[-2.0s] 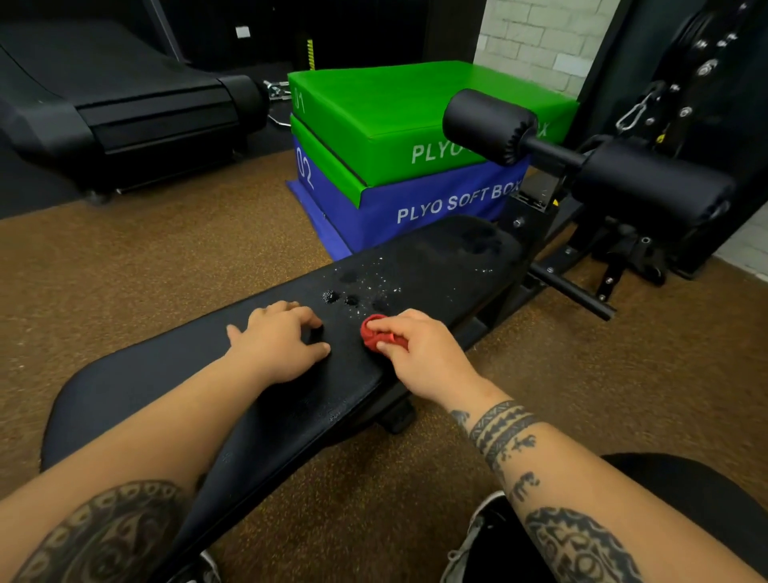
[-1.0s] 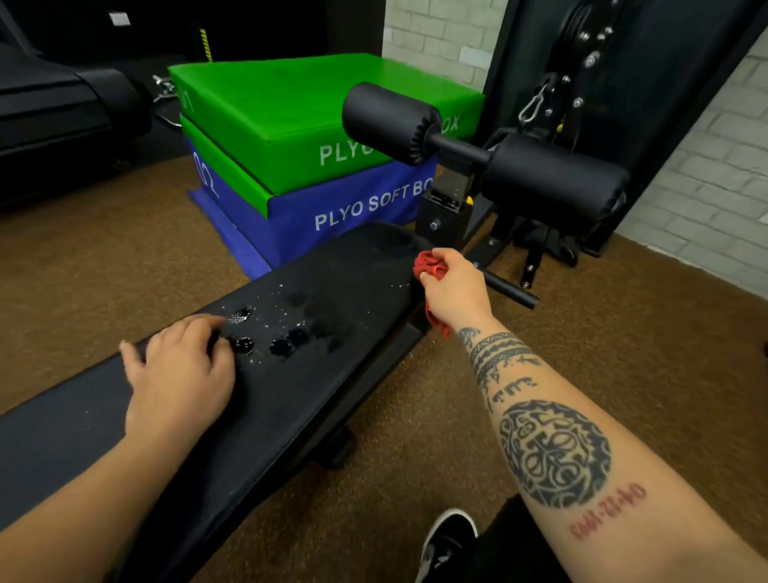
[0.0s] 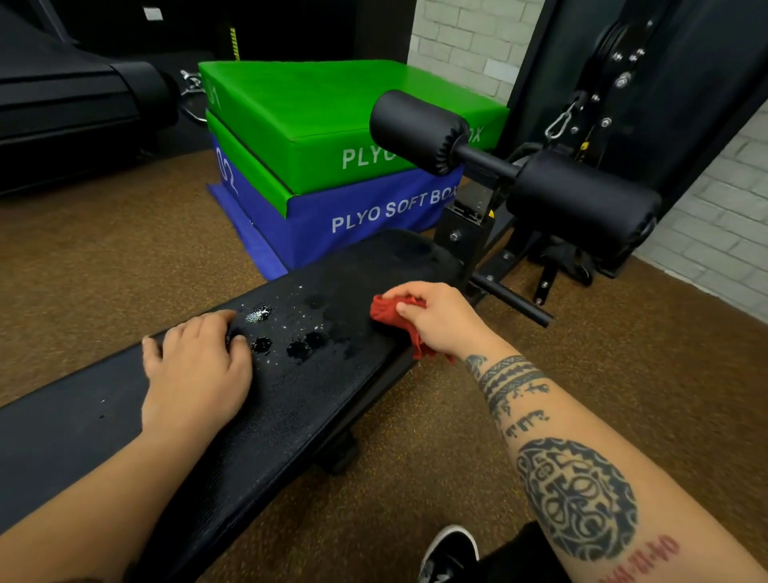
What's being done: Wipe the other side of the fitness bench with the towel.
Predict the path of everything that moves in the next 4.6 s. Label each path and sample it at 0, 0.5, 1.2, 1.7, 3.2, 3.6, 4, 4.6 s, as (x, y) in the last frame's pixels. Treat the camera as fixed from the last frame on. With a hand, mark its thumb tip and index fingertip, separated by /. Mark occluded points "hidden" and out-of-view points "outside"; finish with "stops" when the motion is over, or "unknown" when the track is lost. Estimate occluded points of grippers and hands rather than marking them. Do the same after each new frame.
red towel: (395, 315) (375, 316) (370, 360) (386, 344) (454, 274) (455, 271) (431, 258) (430, 226)
left hand: (237, 337)/(231, 319) (236, 337)/(232, 318) (234, 336)/(231, 316) (232, 339)/(232, 318) (420, 309)/(419, 289) stops
right hand: (398, 306)/(382, 300) (383, 319)/(366, 307) (368, 346)/(349, 348) (392, 344)/(372, 330) (456, 275)/(449, 261) (456, 275)/(450, 259) (437, 261)/(428, 246) (430, 228)/(428, 219)

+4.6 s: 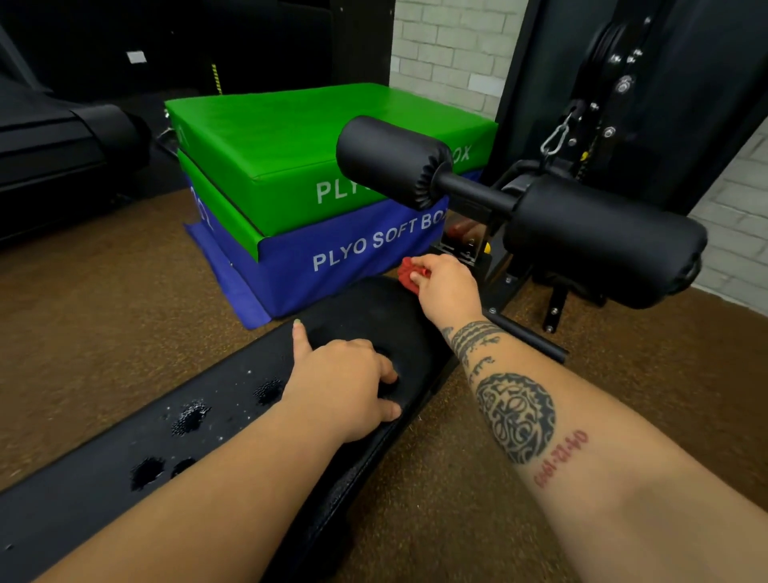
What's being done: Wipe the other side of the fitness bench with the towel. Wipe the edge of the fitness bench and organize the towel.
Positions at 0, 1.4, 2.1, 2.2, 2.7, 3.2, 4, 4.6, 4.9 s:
red towel: (413, 273) (62, 540) (130, 501) (85, 471) (144, 449) (163, 410) outside (39, 489) (267, 447)
left hand: (401, 400)/(397, 365) (54, 483)/(59, 454) (127, 486)/(100, 482) (87, 459)/(51, 471) (150, 465)/(156, 428) (172, 413)/(182, 385) outside (32, 445)/(45, 438) (239, 378)/(280, 397)
right hand: (413, 275)/(411, 264) (300, 448)/(336, 392) (274, 480)/(355, 392) (271, 483)/(352, 391) (274, 481)/(353, 394) (274, 483)/(349, 393) (269, 487)/(347, 397) (309, 428)/(342, 384) (208, 421)/(232, 393)

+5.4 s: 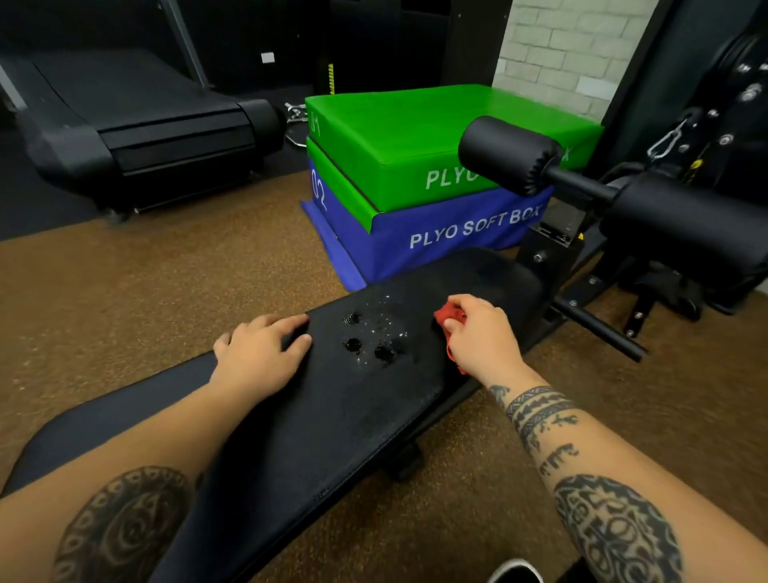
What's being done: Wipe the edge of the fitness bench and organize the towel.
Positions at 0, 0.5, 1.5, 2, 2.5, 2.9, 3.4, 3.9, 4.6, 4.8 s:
red towel: (451, 327) (433, 327) (437, 370) (451, 392) (410, 352) (395, 375) (384, 348) (385, 360) (438, 450) (416, 434)
left hand: (308, 335)/(306, 318) (306, 333)/(303, 313) (307, 335)/(307, 318) (316, 367)/(307, 332) (324, 384)/(314, 333) (323, 385)/(314, 336) (323, 383)/(315, 333) (317, 384)/(314, 333) (316, 381)/(312, 330) (317, 381)/(316, 339)
right hand: (450, 320)/(450, 300) (430, 299)/(416, 292) (429, 340)/(413, 341) (441, 360)/(425, 356) (387, 356)/(413, 336) (377, 350)/(374, 348) (371, 321)/(369, 326) (369, 337)/(363, 340) (410, 436)/(393, 434) (400, 413)/(384, 409)

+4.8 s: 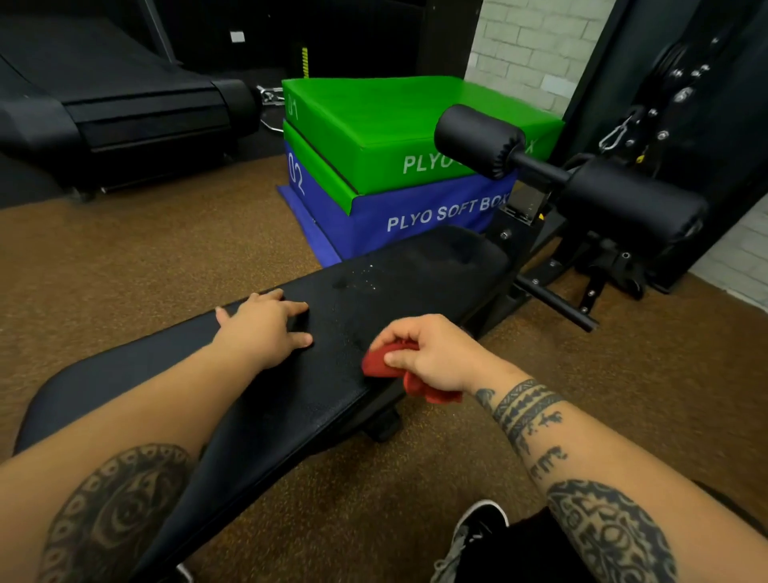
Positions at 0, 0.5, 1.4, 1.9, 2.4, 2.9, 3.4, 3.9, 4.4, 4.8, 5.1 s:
red towel: (402, 370) (392, 344) (412, 303) (381, 273) (401, 273) (385, 250) (368, 251) (351, 257) (353, 247) (382, 262) (388, 222)
left hand: (311, 336)/(308, 301) (359, 303)/(369, 291) (408, 273)/(405, 278) (368, 240)/(391, 254) (316, 263)/(321, 260) (315, 285)/(314, 279) (315, 283)/(315, 278) (313, 285)/(314, 277) (304, 281)/(301, 271) (306, 283)/(305, 267) (307, 282)/(302, 254)
right hand: (388, 354)/(374, 350) (381, 311)/(375, 310) (421, 245)/(433, 244) (366, 302)/(373, 245) (394, 290)/(395, 264) (388, 260)/(386, 246) (371, 254)/(370, 247) (357, 262)/(354, 249) (362, 251)/(360, 237) (388, 264)/(379, 254) (393, 225)/(391, 213)

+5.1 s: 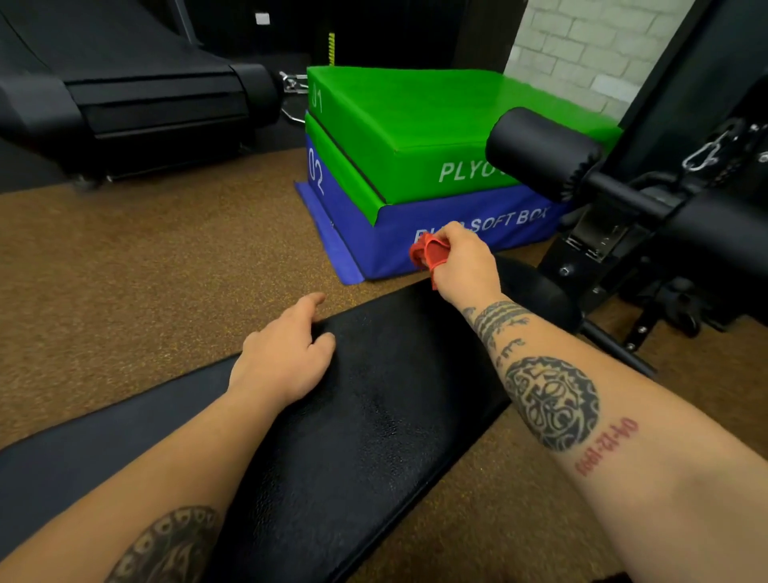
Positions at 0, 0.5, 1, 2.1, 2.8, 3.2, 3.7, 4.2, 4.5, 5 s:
red towel: (430, 255) (444, 286) (486, 287) (489, 241) (534, 244) (535, 265) (485, 318) (520, 399) (524, 353) (541, 287)
left hand: (325, 334)/(320, 293) (336, 330)/(330, 295) (356, 311)/(351, 297) (442, 306)/(439, 289) (421, 301)/(423, 266) (427, 302)/(430, 274) (427, 302)/(428, 266) (465, 379)/(493, 370) (464, 369)/(473, 338) (505, 344)/(493, 312)
right hand: (436, 259)/(433, 244) (450, 293)/(450, 271) (484, 289)/(488, 268) (499, 250)/(495, 237) (540, 251)/(545, 241) (541, 273)/(547, 259) (499, 319)/(476, 308) (510, 404)/(499, 374) (530, 350)/(522, 325) (549, 287)/(544, 269)

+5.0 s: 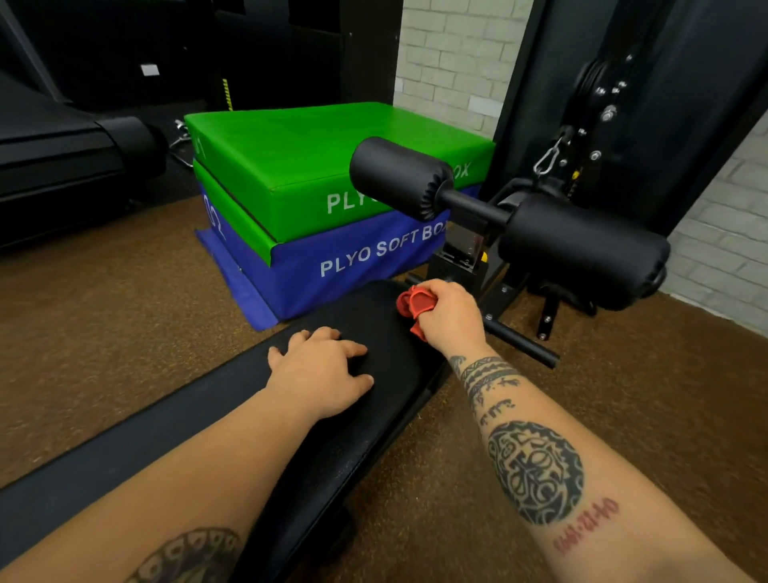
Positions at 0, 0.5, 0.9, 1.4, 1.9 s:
red towel: (416, 307) (452, 309) (419, 362) (433, 361) (558, 286)
left hand: (376, 377)/(367, 343) (370, 343)/(369, 337) (410, 327)/(408, 313) (441, 305)/(432, 274) (533, 227)/(542, 206)
right hand: (422, 305)/(417, 288) (432, 295)/(460, 283) (465, 297)/(447, 292) (456, 348)/(451, 298) (600, 264)/(612, 224)

